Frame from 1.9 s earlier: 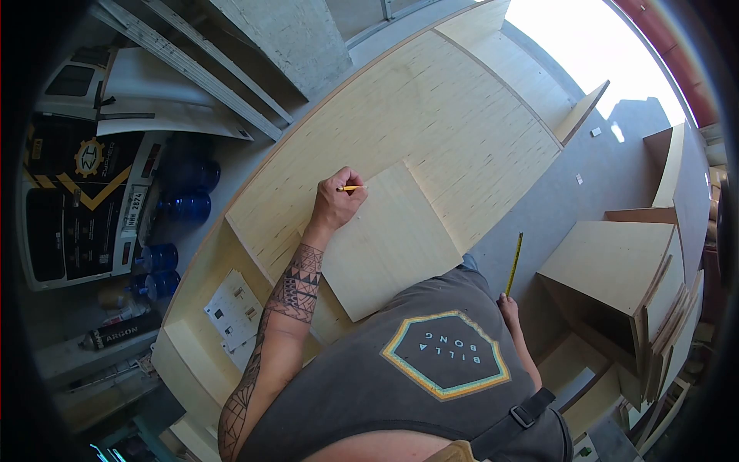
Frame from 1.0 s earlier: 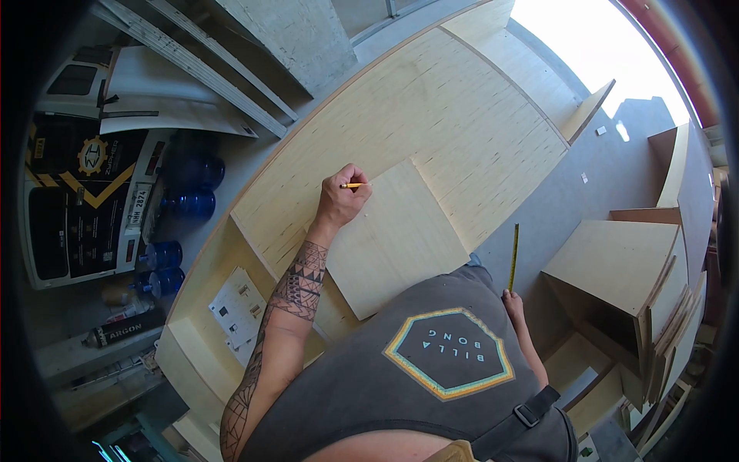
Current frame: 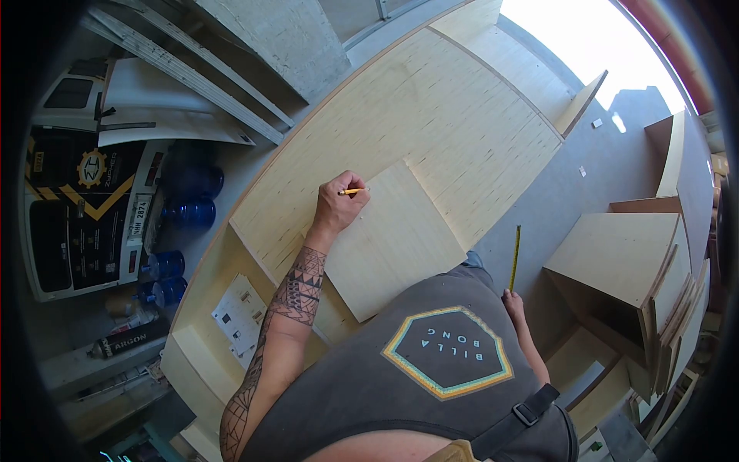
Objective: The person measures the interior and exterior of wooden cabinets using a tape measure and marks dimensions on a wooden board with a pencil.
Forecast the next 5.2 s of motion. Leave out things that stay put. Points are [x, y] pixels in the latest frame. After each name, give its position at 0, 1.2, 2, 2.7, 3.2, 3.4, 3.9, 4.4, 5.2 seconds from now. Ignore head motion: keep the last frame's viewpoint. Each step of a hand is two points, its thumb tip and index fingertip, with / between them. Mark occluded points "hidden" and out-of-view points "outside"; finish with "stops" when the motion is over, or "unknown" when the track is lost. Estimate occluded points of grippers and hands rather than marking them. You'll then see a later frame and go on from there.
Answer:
yellow pencil: [352, 192] [353, 191] [352, 185] [348, 189] [354, 237] [363, 234] [362, 234] [347, 235] [334, 238]
yellow tape measure: [513, 291] [512, 289] [511, 285] [519, 285] [536, 266] [540, 264] [547, 257] [546, 257] [513, 251]
left hand: [365, 188]/[359, 187] [365, 187]/[359, 188] [364, 184]/[358, 183] [358, 182]/[353, 181] [362, 225]/[352, 219] [367, 224]/[358, 218] [367, 223]/[360, 219] [352, 224]/[337, 220] [327, 244]/[329, 232]
right hand: [506, 287]/[503, 297] [505, 284]/[502, 295] [505, 281]/[502, 291] [510, 283]/[514, 288] [538, 280]/[538, 281] [545, 276]/[543, 276] [545, 256]/[541, 258] [545, 259]/[542, 260] [516, 256]/[515, 258]

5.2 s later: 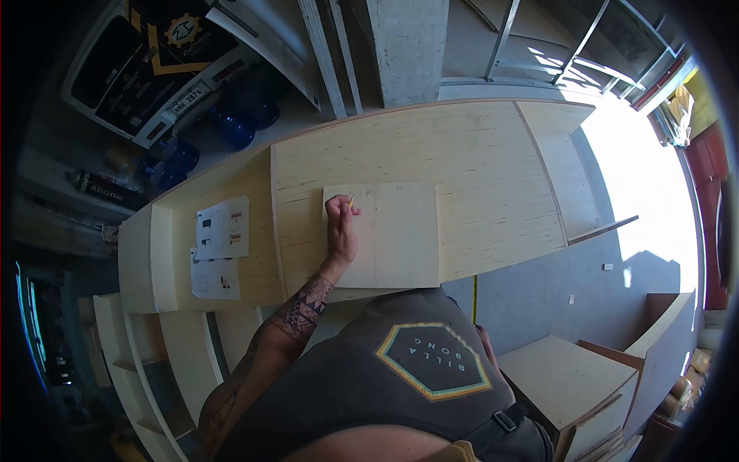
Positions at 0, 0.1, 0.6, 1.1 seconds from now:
yellow pencil: [350, 204] [356, 199] [386, 172] [393, 173]
left hand: [343, 204]/[348, 199] [344, 197]/[348, 197] [395, 175]/[392, 172] [393, 181]/[391, 180]

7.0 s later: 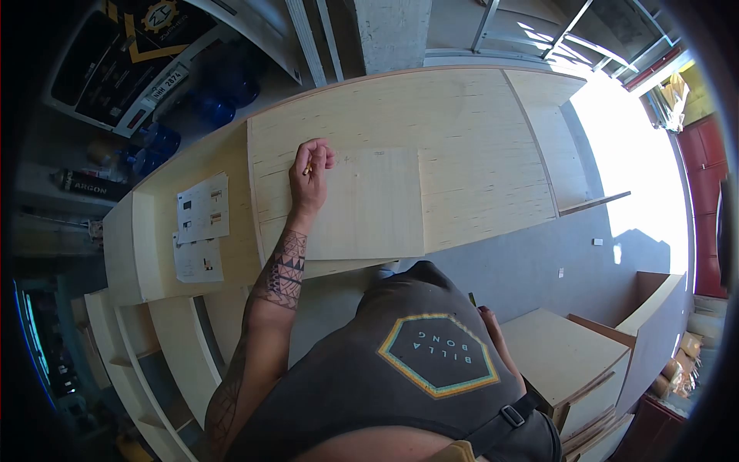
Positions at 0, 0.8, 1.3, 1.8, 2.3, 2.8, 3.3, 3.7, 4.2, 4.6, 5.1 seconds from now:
yellow pencil: [308, 171] [453, 317] hidden hidden hidden hidden hidden hidden hidden hidden hidden
yellow tape measure: hidden [476, 325] [578, 323] [587, 301] [560, 255] [556, 256] [551, 258] [552, 258] [555, 265] [560, 265] [549, 266]
left hand: [323, 149]/[328, 148] [465, 313]/[463, 314] [293, 300]/[297, 302] [311, 264]/[313, 261] [289, 255]/[295, 252] [284, 253]/[288, 252] [278, 249]/[283, 248] [317, 245]/[321, 242] [352, 246]/[355, 241] [359, 250]/[359, 244] [347, 249]/[351, 245]

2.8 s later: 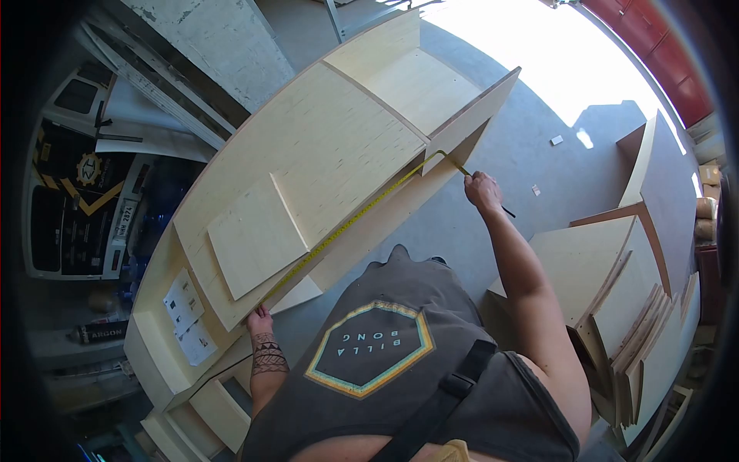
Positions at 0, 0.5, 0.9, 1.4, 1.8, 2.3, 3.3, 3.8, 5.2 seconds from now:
yellow tape measure: [470, 177] [472, 181] [474, 180] [475, 186] [477, 182] [476, 190] [462, 207] [460, 207] [468, 199]
left hand: [246, 305]/[250, 303] [239, 304]/[245, 302] [263, 287]/[268, 283] [285, 274]/[288, 269] [288, 274]/[288, 270] [285, 278]/[288, 273] [290, 274]/[297, 272] [290, 275]/[297, 274] [292, 280]/[297, 276]
right hand: [469, 177]/[474, 181] [472, 180]/[477, 184] [474, 179]/[478, 182] [475, 183]/[477, 187] [475, 179]/[478, 183] [477, 182]/[479, 189] [469, 197]/[471, 203] [467, 197]/[469, 201] [467, 193]/[471, 196]

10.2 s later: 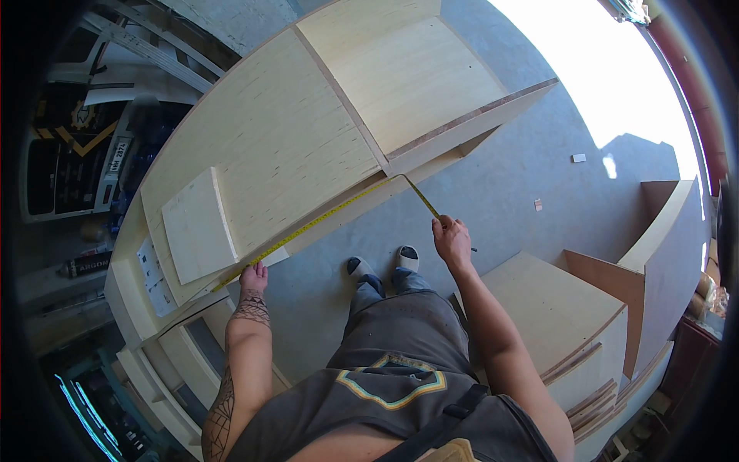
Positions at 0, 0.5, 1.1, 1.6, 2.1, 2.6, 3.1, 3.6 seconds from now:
left hand: [245, 260]/[251, 259] [248, 261]/[251, 261] [256, 258]/[262, 255] [253, 272]/[257, 270] [250, 257]/[254, 253] stops

